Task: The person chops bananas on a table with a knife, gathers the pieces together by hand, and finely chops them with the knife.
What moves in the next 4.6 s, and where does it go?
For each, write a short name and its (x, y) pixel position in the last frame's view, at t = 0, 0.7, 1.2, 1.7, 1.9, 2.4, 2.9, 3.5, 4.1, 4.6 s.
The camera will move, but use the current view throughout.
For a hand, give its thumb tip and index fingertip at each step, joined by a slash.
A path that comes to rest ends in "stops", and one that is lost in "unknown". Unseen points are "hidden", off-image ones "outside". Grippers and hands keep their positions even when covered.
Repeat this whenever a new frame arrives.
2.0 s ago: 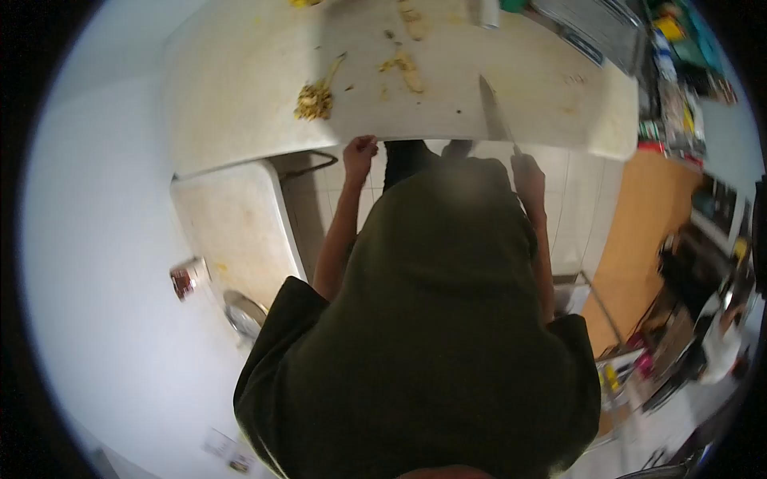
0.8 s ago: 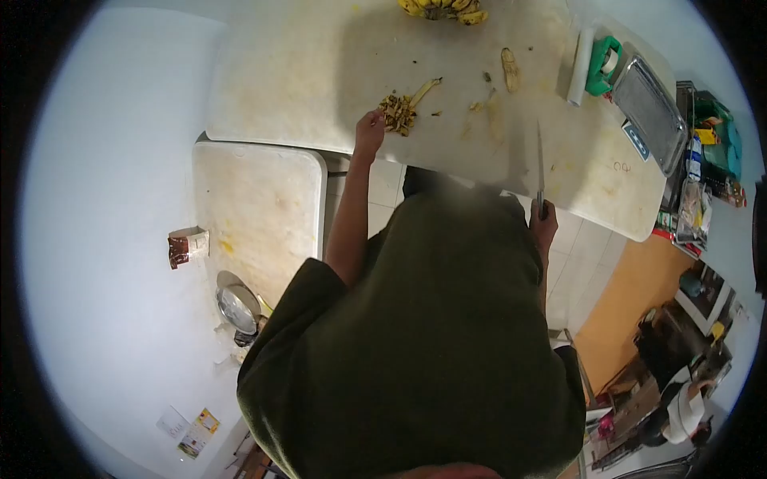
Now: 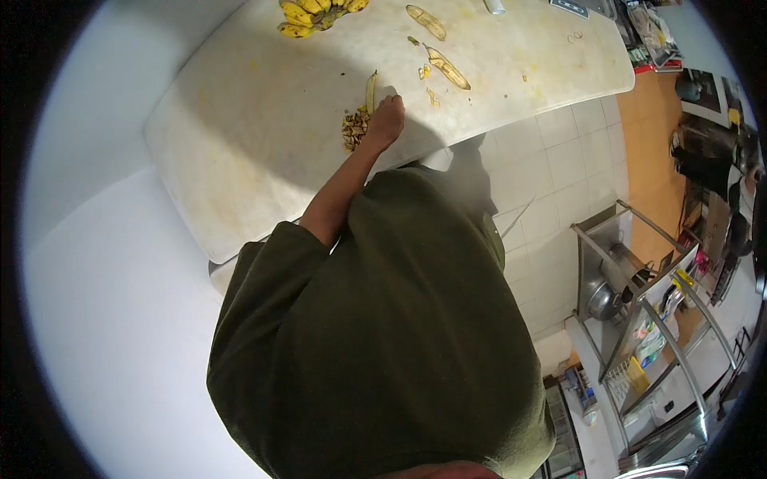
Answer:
large kitchen knife: (548, 139) (565, 175) (576, 171) (585, 168) (582, 150) (545, 204) (533, 178) (509, 134) (477, 109) (516, 91)
left hand: (400, 111)/(397, 106) (422, 85)/(416, 75) (435, 73)/(431, 73) (382, 111)/(377, 102) (410, 100)/(406, 97) (451, 113)/(457, 98) (380, 136)/(385, 125) (387, 144)/(384, 119) (410, 102)/(359, 103) (380, 118)/(364, 114)
right hand: (494, 242)/(492, 245) (561, 174)/(557, 183) (575, 203)/(572, 211) (581, 177)/(579, 187) (578, 166)/(576, 173) (536, 219)/(530, 228) (482, 259)/(476, 266) (522, 191)/(529, 186) (513, 124)/(513, 114) (549, 113)/(547, 127)

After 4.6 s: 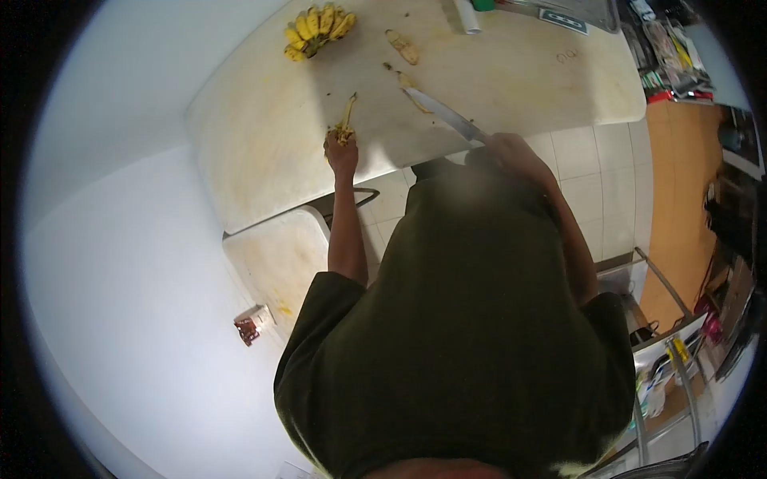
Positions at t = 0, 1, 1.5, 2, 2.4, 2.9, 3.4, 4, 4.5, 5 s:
large kitchen knife: (453, 117) (474, 112) (497, 228) (469, 291) (500, 220) (386, 115) (380, 123) (390, 119) (396, 122) (402, 134)
narrow strip of banana peel: (348, 113) (348, 113) (351, 103) (362, 90) (368, 110) stops
left hand: (351, 136)/(339, 132) (323, 147)/(315, 141) (353, 103)/(347, 98) (365, 94)/(365, 83) (333, 117)/(330, 108) (306, 169)/(285, 166) unknown
right hand: (487, 140)/(491, 155) (484, 141)/(479, 153) (485, 242)/(476, 245) (446, 292)/(436, 298) (476, 234)/(479, 241) (399, 156)/(413, 151) (383, 158)/(398, 157) (386, 147)/(400, 157) (389, 153)/(401, 168) (398, 165)/(412, 182)

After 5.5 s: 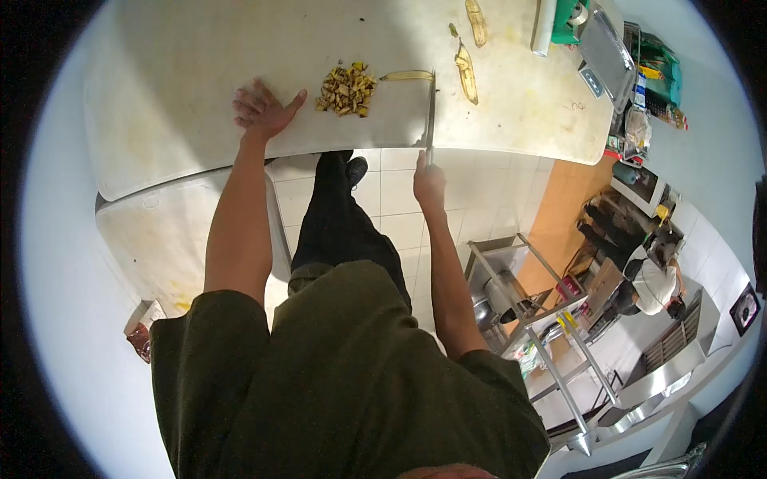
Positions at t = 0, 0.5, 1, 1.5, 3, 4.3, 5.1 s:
large kitchen knife: (431, 120) (430, 99) (426, 92) (426, 111) (430, 101) (415, 116) (411, 122)
right hand: (418, 154)/(421, 173) (418, 132)/(414, 150) (415, 125)/(412, 145) (411, 152)/(414, 168) (419, 129)/(423, 159) (411, 155)/(403, 174) (404, 159)/(402, 177)

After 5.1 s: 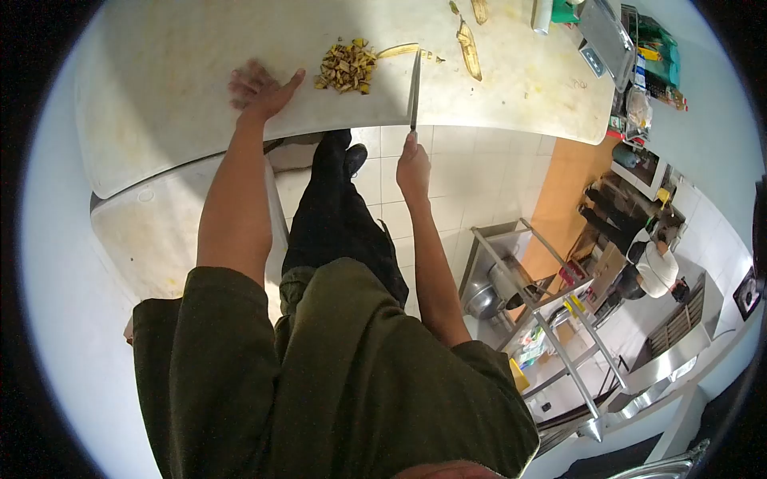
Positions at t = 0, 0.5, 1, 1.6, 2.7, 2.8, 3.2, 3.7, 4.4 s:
large kitchen knife: (415, 98) (415, 89) (412, 76) (419, 57) (420, 52) stops
right hand: (409, 135)/(407, 155) (412, 127)/(407, 145) (409, 113)/(408, 125) (418, 78)/(411, 112) (419, 83)/(416, 97) (419, 84)/(416, 100) (417, 84)/(415, 100) stops

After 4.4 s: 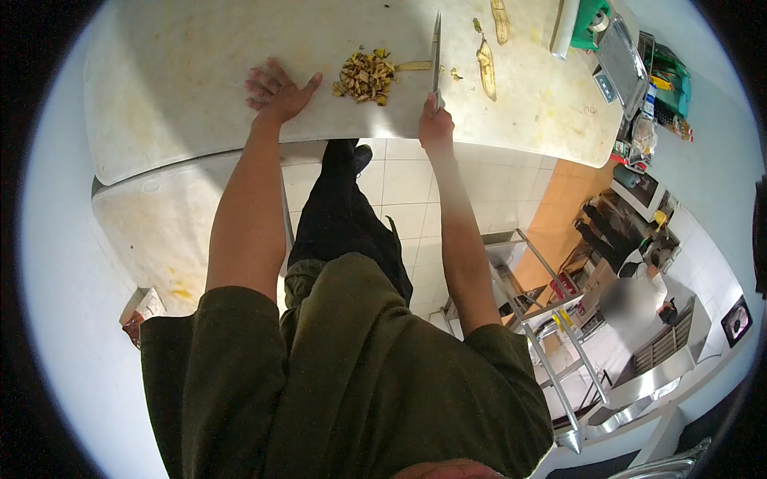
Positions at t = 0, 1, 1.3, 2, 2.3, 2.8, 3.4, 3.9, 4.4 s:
large kitchen knife: (436, 63) (440, 78) (440, 81) (441, 80) (442, 80) (443, 81) (443, 83) (441, 92) (437, 109)

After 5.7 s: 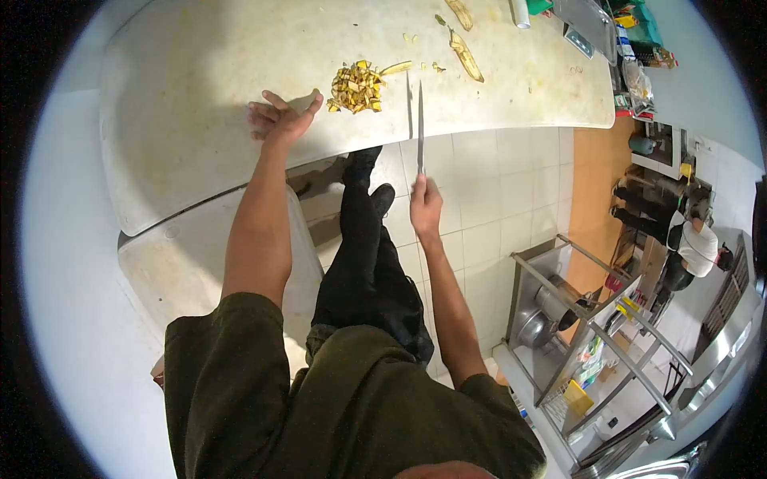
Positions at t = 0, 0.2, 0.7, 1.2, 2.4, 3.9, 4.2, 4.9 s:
large kitchen knife: (421, 134) (413, 100) (409, 94) (413, 97) (409, 92) (401, 95) (409, 103) (389, 113)
right hand: (422, 177)/(415, 191) (416, 134)/(410, 151) (410, 128)/(409, 139) (413, 118)/(404, 147) (410, 123)/(423, 142) (408, 127)/(420, 148) (422, 119)/(413, 155) (412, 125)/(405, 159)

